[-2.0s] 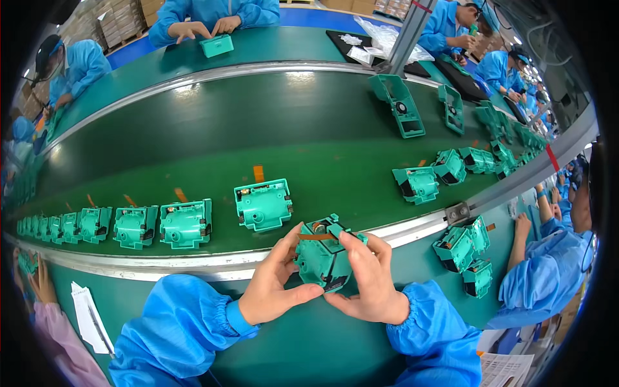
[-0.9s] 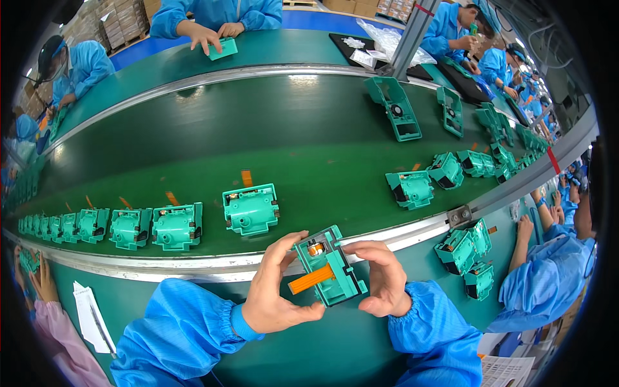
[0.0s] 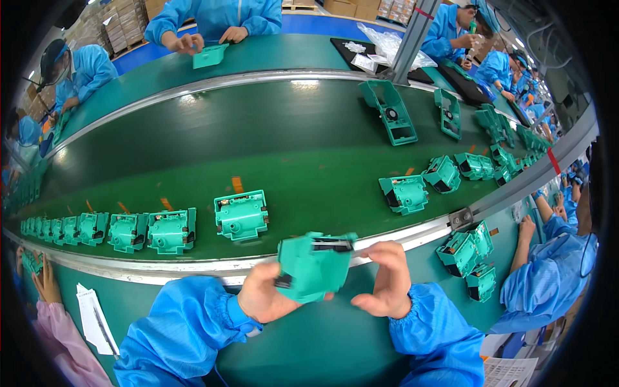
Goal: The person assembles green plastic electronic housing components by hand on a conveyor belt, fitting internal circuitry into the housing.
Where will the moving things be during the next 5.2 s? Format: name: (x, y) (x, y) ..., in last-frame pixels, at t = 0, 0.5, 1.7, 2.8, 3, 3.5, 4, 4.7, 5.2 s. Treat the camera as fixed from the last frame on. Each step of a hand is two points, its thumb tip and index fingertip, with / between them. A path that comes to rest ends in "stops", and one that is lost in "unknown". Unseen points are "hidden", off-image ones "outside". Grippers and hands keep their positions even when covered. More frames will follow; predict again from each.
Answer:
green plastic housing with ribbon cable: (314, 267) (317, 212) (223, 213) stops
green plastic housing with ribbon cable: (403, 193) (403, 193) (387, 195) (343, 250) (343, 251) (328, 269) (314, 273) (265, 255) (326, 206)
left hand: (274, 261)/(319, 246) (317, 273)/(290, 215) (318, 277)/(316, 248) (317, 280)/(310, 232) (318, 280)/(313, 232) (333, 320)/(299, 242) (265, 256)/(330, 263) (346, 318)/(290, 256) (406, 283)/(374, 226)
right hand: (351, 298)/(368, 250) (334, 263)/(338, 229) (380, 229)/(400, 190) (345, 281)/(373, 222) (349, 282)/(374, 227) (337, 300)/(334, 300) (324, 322)/(365, 255) (355, 299)/(369, 260) (417, 220)/(418, 200)

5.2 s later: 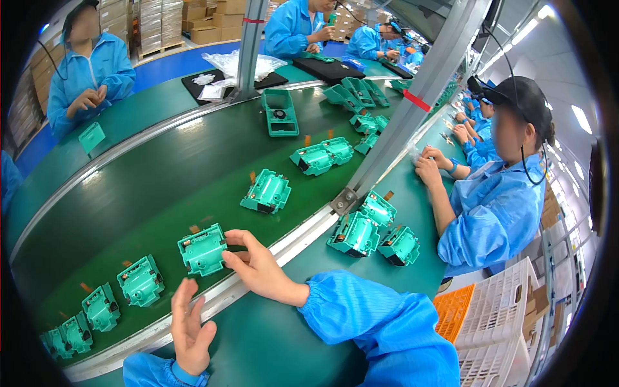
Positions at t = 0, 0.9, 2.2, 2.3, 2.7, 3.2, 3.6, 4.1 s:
green plastic housing with ribbon cable: (204, 251) (184, 257) stops
green plastic housing with ribbon cable: (266, 192) (266, 192) (218, 293) (213, 291) (207, 286) (199, 295) (205, 304) (181, 304)
left hand: (212, 327)/(178, 280) (182, 333)/(161, 287) (166, 328)/(146, 291) (166, 322)/(151, 288) (162, 314)/(153, 283) (155, 328)/(143, 289) (165, 338)/(136, 301) (171, 346)/(134, 292)
right hand: (226, 256)/(228, 234) (228, 230)/(247, 189) (189, 321)/(171, 290) (188, 322)/(170, 284) (188, 292)/(180, 274) (184, 307)/(169, 285) (191, 303)/(171, 292) (179, 337)/(167, 318)

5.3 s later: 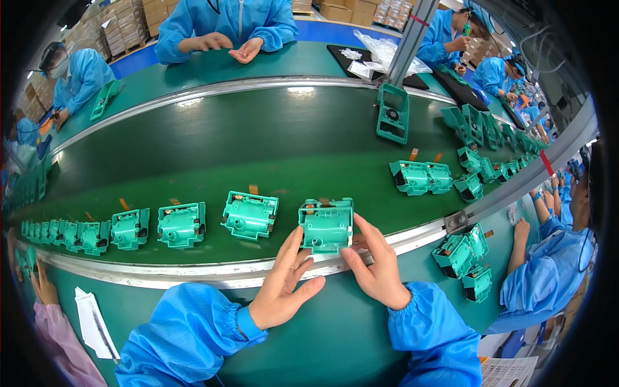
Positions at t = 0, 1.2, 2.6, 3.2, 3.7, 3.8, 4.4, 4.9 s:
green plastic housing with ribbon cable: (326, 226) (292, 215) stops
green plastic housing with ribbon cable: (409, 177) (417, 179) (367, 221) (335, 256) (351, 247) stops
left hand: (322, 284)/(298, 226) (334, 277)/(333, 248) (329, 280)/(326, 248) (311, 272)/(308, 250) (323, 269)/(322, 234) (322, 267)/(321, 233) (328, 273)/(320, 231) (326, 267)/(325, 236)
right hand: (342, 255)/(355, 218) (410, 206)/(414, 192) (363, 248)/(383, 200) (337, 283)/(356, 234) (354, 277)/(382, 222) (371, 267)/(383, 211) (373, 257)/(368, 218) (379, 251)/(361, 227)

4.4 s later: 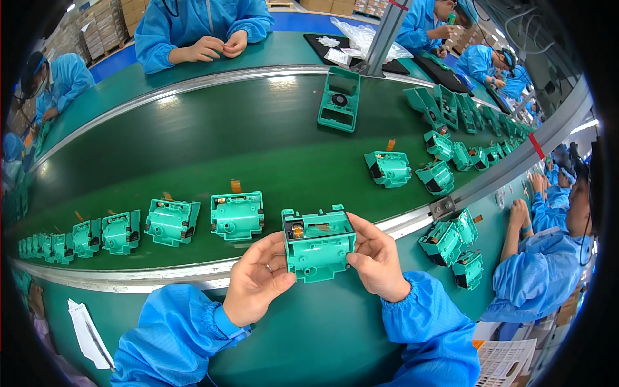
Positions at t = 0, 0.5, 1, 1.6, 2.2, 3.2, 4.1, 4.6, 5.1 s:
green plastic housing with ribbon cable: (318, 245) (317, 248) (298, 256) (280, 272) (290, 253) (246, 215) stops
green plastic housing with ribbon cable: (389, 168) (389, 168) (389, 168) (389, 168) (389, 168) (389, 168) (287, 260) (303, 258) (304, 254)
left hand: (294, 278)/(284, 231) (291, 271)/(292, 236) (304, 305)/(277, 230) (267, 294)/(279, 243) (289, 288)/(269, 226) (295, 279)/(290, 245) (286, 291)/(262, 224) (280, 280)/(273, 228) (283, 277)/(273, 226)
right hand: (346, 259)/(340, 213) (352, 252)/(332, 225) (331, 280)/(319, 252) (328, 295)/(333, 249) (308, 303)/(330, 250) (373, 203)/(378, 186) (303, 290)/(318, 251) (314, 290)/(332, 224) (339, 258)/(319, 230)

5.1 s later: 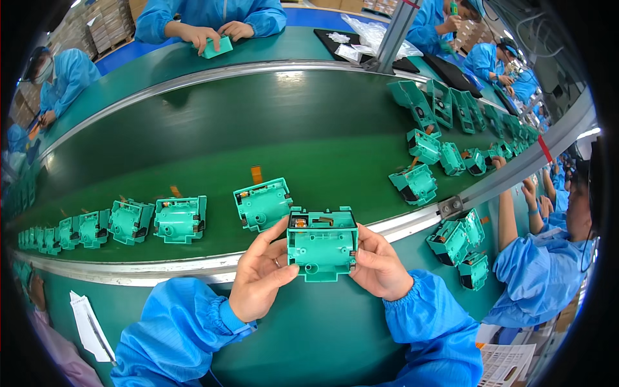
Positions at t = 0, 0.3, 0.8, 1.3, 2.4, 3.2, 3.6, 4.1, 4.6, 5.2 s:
green plastic housing with ribbon cable: (322, 246) (325, 248) (337, 251) (320, 249) (316, 200) (333, 191) stops
green plastic housing with ribbon cable: (414, 184) (414, 184) (414, 184) (414, 184) (414, 184) (434, 189) (430, 195) (396, 235) (329, 236) (334, 240)
left hand: (297, 270)/(288, 217) (300, 273)/(292, 218) (305, 282)/(301, 237) (312, 284)/(297, 219) (319, 269)/(299, 212) (376, 269)/(363, 224) (381, 266)/(369, 226) (361, 262)/(357, 213) (304, 261)/(294, 213) (308, 274)/(295, 215)
right hand: (355, 251)/(334, 223) (356, 252)/(335, 224) (370, 250)/(352, 226) (336, 282)/(338, 241) (336, 248)/(339, 214) (414, 218)/(440, 169) (413, 225)/(435, 181) (382, 259)/(412, 216) (361, 244)/(349, 207) (366, 247)/(343, 211)

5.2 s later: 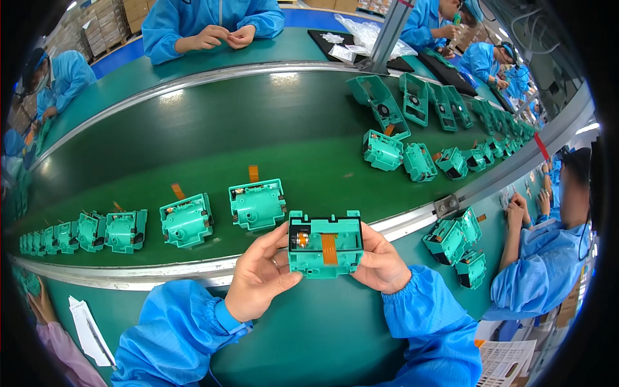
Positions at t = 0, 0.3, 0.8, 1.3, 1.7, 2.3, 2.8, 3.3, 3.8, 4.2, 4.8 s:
green plastic housing with ribbon cable: (325, 245) (321, 253) (285, 262) (285, 268) (303, 221) (279, 205) stops
green plastic housing with ribbon cable: (383, 151) (383, 151) (383, 151) (383, 151) (383, 151) (383, 151) (361, 177) (276, 261) (301, 259) (311, 255) (317, 258)
left hand: (299, 278)/(286, 220) (296, 283)/(286, 225) (261, 273)/(288, 234) (233, 254)/(304, 254) (304, 284)/(264, 212) (305, 285)/(299, 238) (297, 285)/(293, 239) (285, 289)/(258, 222) (281, 281)/(270, 222) (286, 279)/(275, 220) (297, 295)/(284, 229)
right hand: (358, 252)/(334, 214) (356, 270)/(327, 228) (319, 301)/(331, 253) (318, 308)/(338, 254) (327, 254)/(337, 221) (356, 209)/(363, 175) (367, 208)/(370, 201) (308, 289)/(319, 269) (319, 294)/(341, 216) (353, 258)/(330, 216) (357, 271)/(332, 226)

